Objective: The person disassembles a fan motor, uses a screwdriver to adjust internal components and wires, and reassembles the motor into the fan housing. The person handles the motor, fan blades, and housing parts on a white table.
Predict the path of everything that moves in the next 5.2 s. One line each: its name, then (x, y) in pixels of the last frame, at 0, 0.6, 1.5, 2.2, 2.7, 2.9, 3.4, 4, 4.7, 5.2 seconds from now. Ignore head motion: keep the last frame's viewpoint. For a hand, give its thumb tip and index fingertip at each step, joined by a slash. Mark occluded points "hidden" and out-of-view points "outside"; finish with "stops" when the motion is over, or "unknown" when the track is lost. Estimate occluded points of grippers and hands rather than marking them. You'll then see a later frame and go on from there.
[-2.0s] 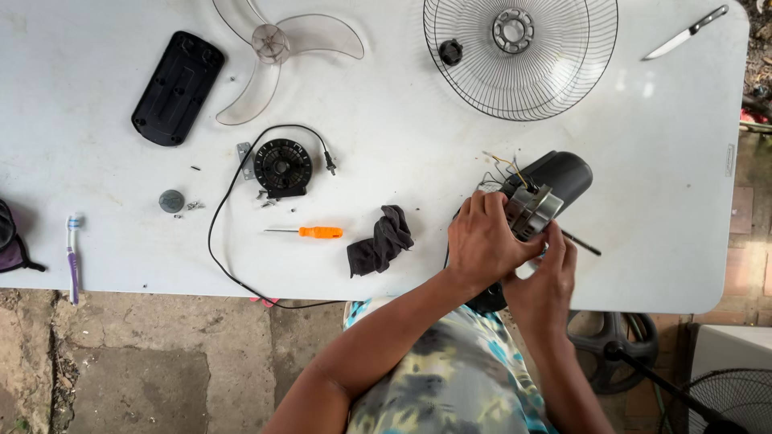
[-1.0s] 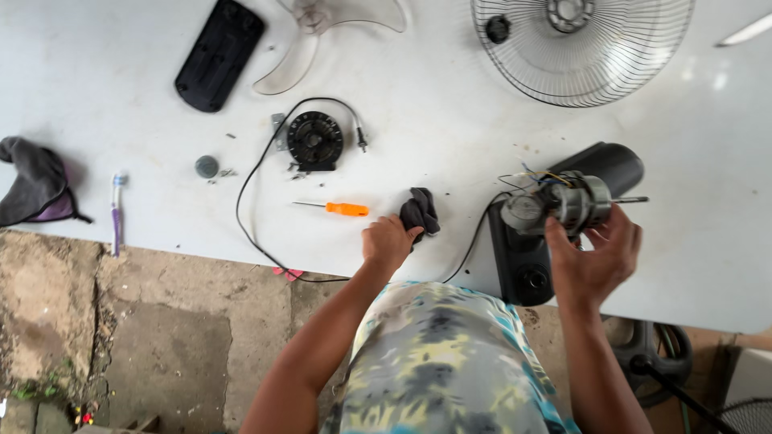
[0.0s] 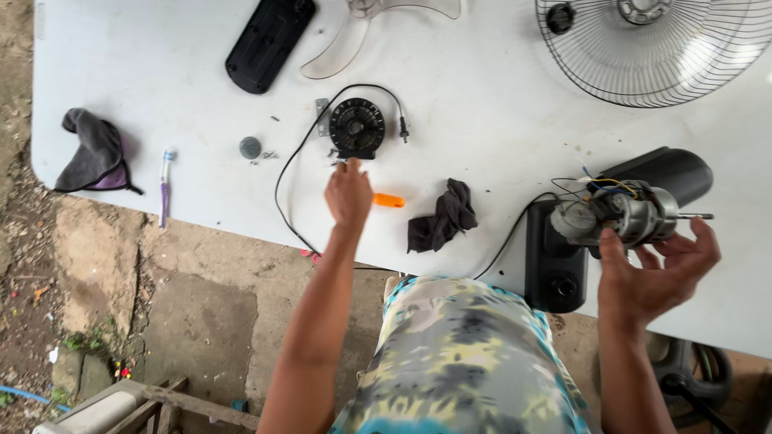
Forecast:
metal fan motor on black stand: (639, 213) (638, 220) (633, 216) (658, 222) (650, 218) (657, 224) (650, 220) (632, 226) (627, 223) (638, 230)
left hand: (365, 174)/(358, 166) (365, 176)/(357, 173) (383, 167)/(379, 163) (632, 226)/(661, 222) (625, 264)/(695, 230) (626, 255)/(664, 206) (625, 253)/(651, 203) (508, 224)/(498, 214) (360, 178)/(347, 171) (431, 160)/(430, 155)
right hand: (608, 236)/(688, 225) (604, 235)/(677, 230) (602, 237)/(676, 227) (608, 233)/(679, 227) (615, 229)/(674, 226) (603, 232)/(674, 229) (597, 232)/(670, 227) (600, 242)/(668, 239) (590, 244)/(657, 238) (600, 245)/(670, 237)

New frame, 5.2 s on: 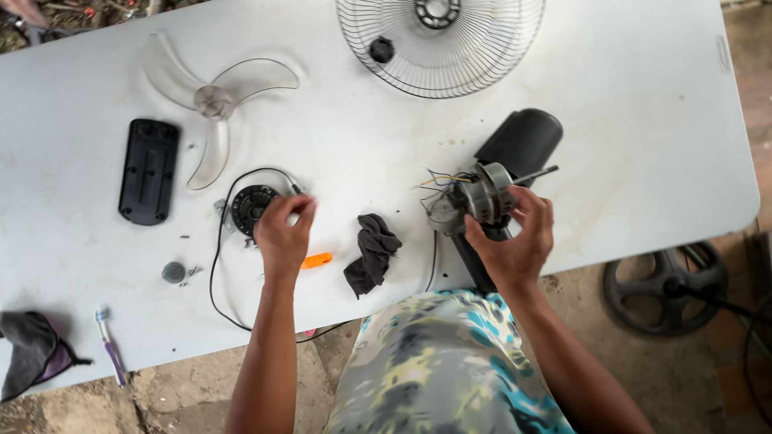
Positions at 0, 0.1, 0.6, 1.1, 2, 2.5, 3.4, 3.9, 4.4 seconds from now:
metal fan motor on black stand: (489, 193) (490, 193) (501, 203) (502, 195) (492, 197) (489, 203) (497, 194) (483, 205) (485, 205)
orange-handled screwdriver: (310, 262) (310, 262) (310, 262) (310, 262) (310, 262) (310, 262) (310, 262) (310, 262) (293, 279)
left hand: (313, 207)/(309, 204) (375, 195)/(372, 188) (501, 190)/(502, 191) (495, 191)/(502, 180) (463, 220)/(468, 209) (465, 240)/(467, 227) (492, 221)/(495, 204) (410, 253)/(406, 244) (303, 270)/(317, 284)
right hand: (470, 217)/(512, 188) (473, 217)/(513, 188) (476, 218)/(519, 192) (474, 219)/(508, 190) (475, 221)/(505, 194) (475, 225)/(505, 196) (480, 221)/(511, 197) (471, 229)/(499, 203) (479, 229)/(507, 201)

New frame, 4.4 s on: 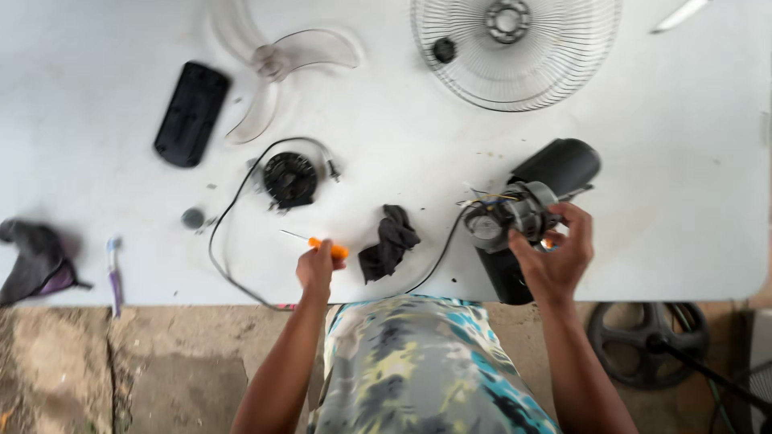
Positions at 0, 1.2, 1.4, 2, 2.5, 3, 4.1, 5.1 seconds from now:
metal fan motor on black stand: (528, 210) (539, 212) stops
orange-handled screwdriver: (317, 244) (479, 233) (483, 233) (486, 231) (481, 231) (495, 233) stops
left hand: (328, 238)/(338, 255) (443, 229)/(448, 248) (457, 242)/(456, 230) (457, 243)/(445, 208) (450, 224)/(457, 222) (470, 247)/(461, 243) (456, 222)/(462, 229) (480, 250)/(474, 228)

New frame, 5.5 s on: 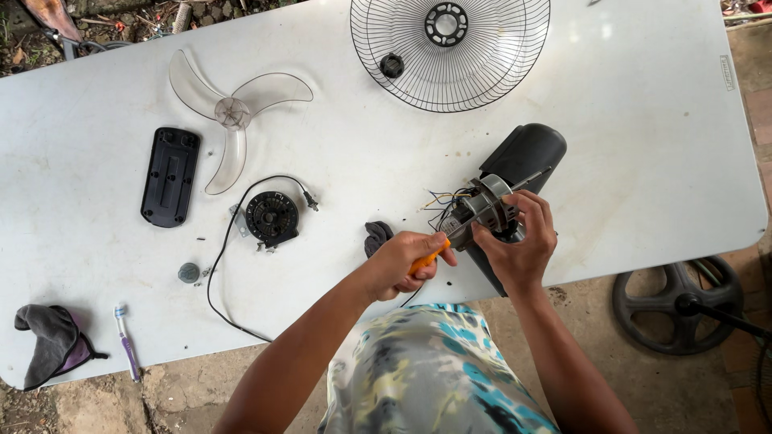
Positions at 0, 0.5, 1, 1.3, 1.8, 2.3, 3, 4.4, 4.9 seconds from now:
metal fan motor on black stand: (487, 205) (486, 206) (487, 205) (486, 205) (485, 206) (477, 208) (464, 207) (449, 211) (449, 211)
orange-handled screwdriver: (442, 246) (437, 240) (437, 243) (440, 240) (435, 233) (400, 243) (309, 271) (274, 262) (276, 263)
left hand: (438, 233)/(444, 265) (446, 249)/(426, 239) (430, 228)/(446, 255) (440, 231)/(449, 252) (441, 237)/(436, 242) (400, 248)/(401, 256) (314, 272)/(314, 279) (280, 255)/(265, 257) (276, 267)/(266, 261)
right hand: (477, 225)/(503, 203) (475, 227)/(501, 203) (474, 227)/(496, 200) (475, 227)/(497, 201) (475, 226)/(496, 201) (466, 228)/(501, 192) (472, 230)/(499, 183) (414, 268)/(418, 260) (407, 268)/(412, 260)

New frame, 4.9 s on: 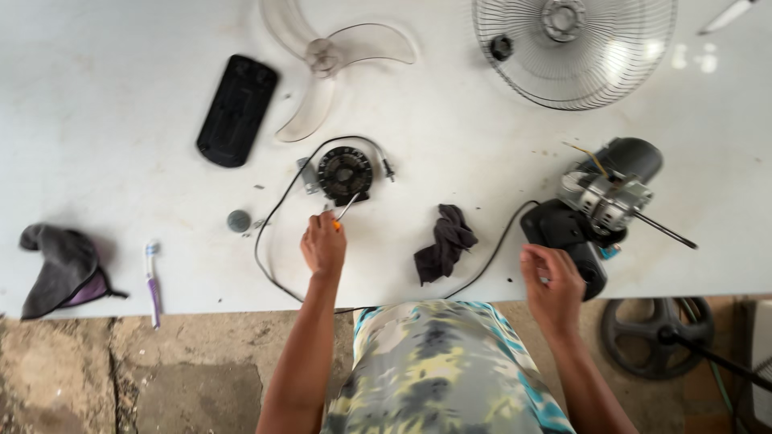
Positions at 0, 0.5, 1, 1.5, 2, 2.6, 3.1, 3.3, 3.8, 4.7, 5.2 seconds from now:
metal fan motor on black stand: (608, 200) (608, 200) (608, 200) (608, 200) (608, 200) (608, 200) (608, 200) (608, 200) (608, 200) (608, 200) (603, 217)
orange-handled screwdriver: (339, 222) (370, 235) (433, 248) (325, 223) (315, 219) (476, 234) (515, 253) (525, 260) (521, 258) (503, 271) (497, 266)
small metal screw: hidden hidden hidden hidden hidden (506, 236) (550, 256) (572, 250) (566, 255) (537, 263) (533, 252)
left hand: (338, 225)/(330, 217) (391, 235)/(391, 234) (456, 254)/(456, 251) (334, 221)/(322, 216) (322, 217)/(317, 216) (496, 248)/(494, 244) (536, 288)/(531, 252) (530, 274)/(541, 253) (521, 275)/(534, 251) (509, 278)/(536, 258) (508, 271)/(526, 251)
right hand: (525, 254)/(527, 247) (460, 259)/(460, 250) (468, 251)/(460, 255) (477, 255)/(469, 250) (504, 239)/(498, 236) (521, 251)/(508, 237) (562, 264)/(551, 252) (588, 260)/(580, 246) (579, 263)/(578, 251) (553, 263)/(552, 249) (651, 245)/(655, 229)

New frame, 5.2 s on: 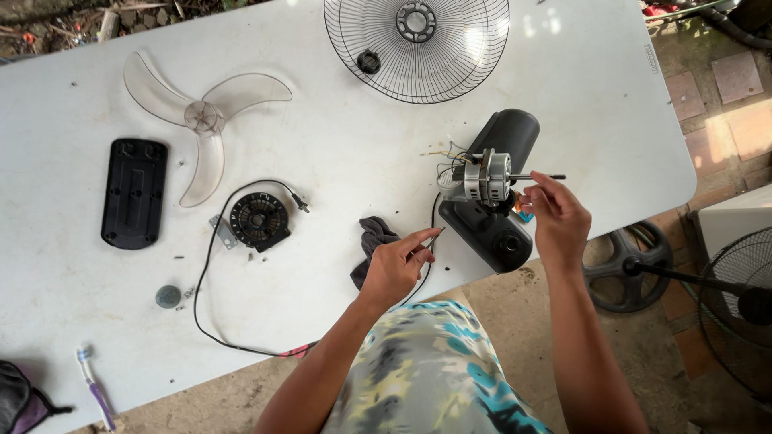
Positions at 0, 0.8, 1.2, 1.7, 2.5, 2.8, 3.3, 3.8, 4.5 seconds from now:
metal fan motor on black stand: (486, 177) (508, 173) (500, 170) (501, 169) (500, 171) (499, 167) (499, 169) (505, 166) (495, 170)
orange-handled screwdriver: (415, 252) (488, 260) (495, 258) (484, 250) (491, 237) (457, 272) (436, 236) (464, 234) (479, 226)
left hand: (426, 254)/(437, 230) (515, 233)/(524, 203) (517, 226)/(521, 196) (506, 223)/(504, 201) (515, 225)/(500, 225) (467, 245)/(464, 246) (455, 226)/(444, 229) (480, 241)/(476, 236) (492, 202)/(484, 206)
right hand: (534, 188)/(533, 173) (529, 158)/(524, 142) (525, 154)/(521, 137) (531, 156)/(525, 142) (532, 158)/(525, 142) (532, 154)/(525, 141) (532, 157)/(526, 142) (537, 158)/(532, 138) (530, 172)/(528, 151)

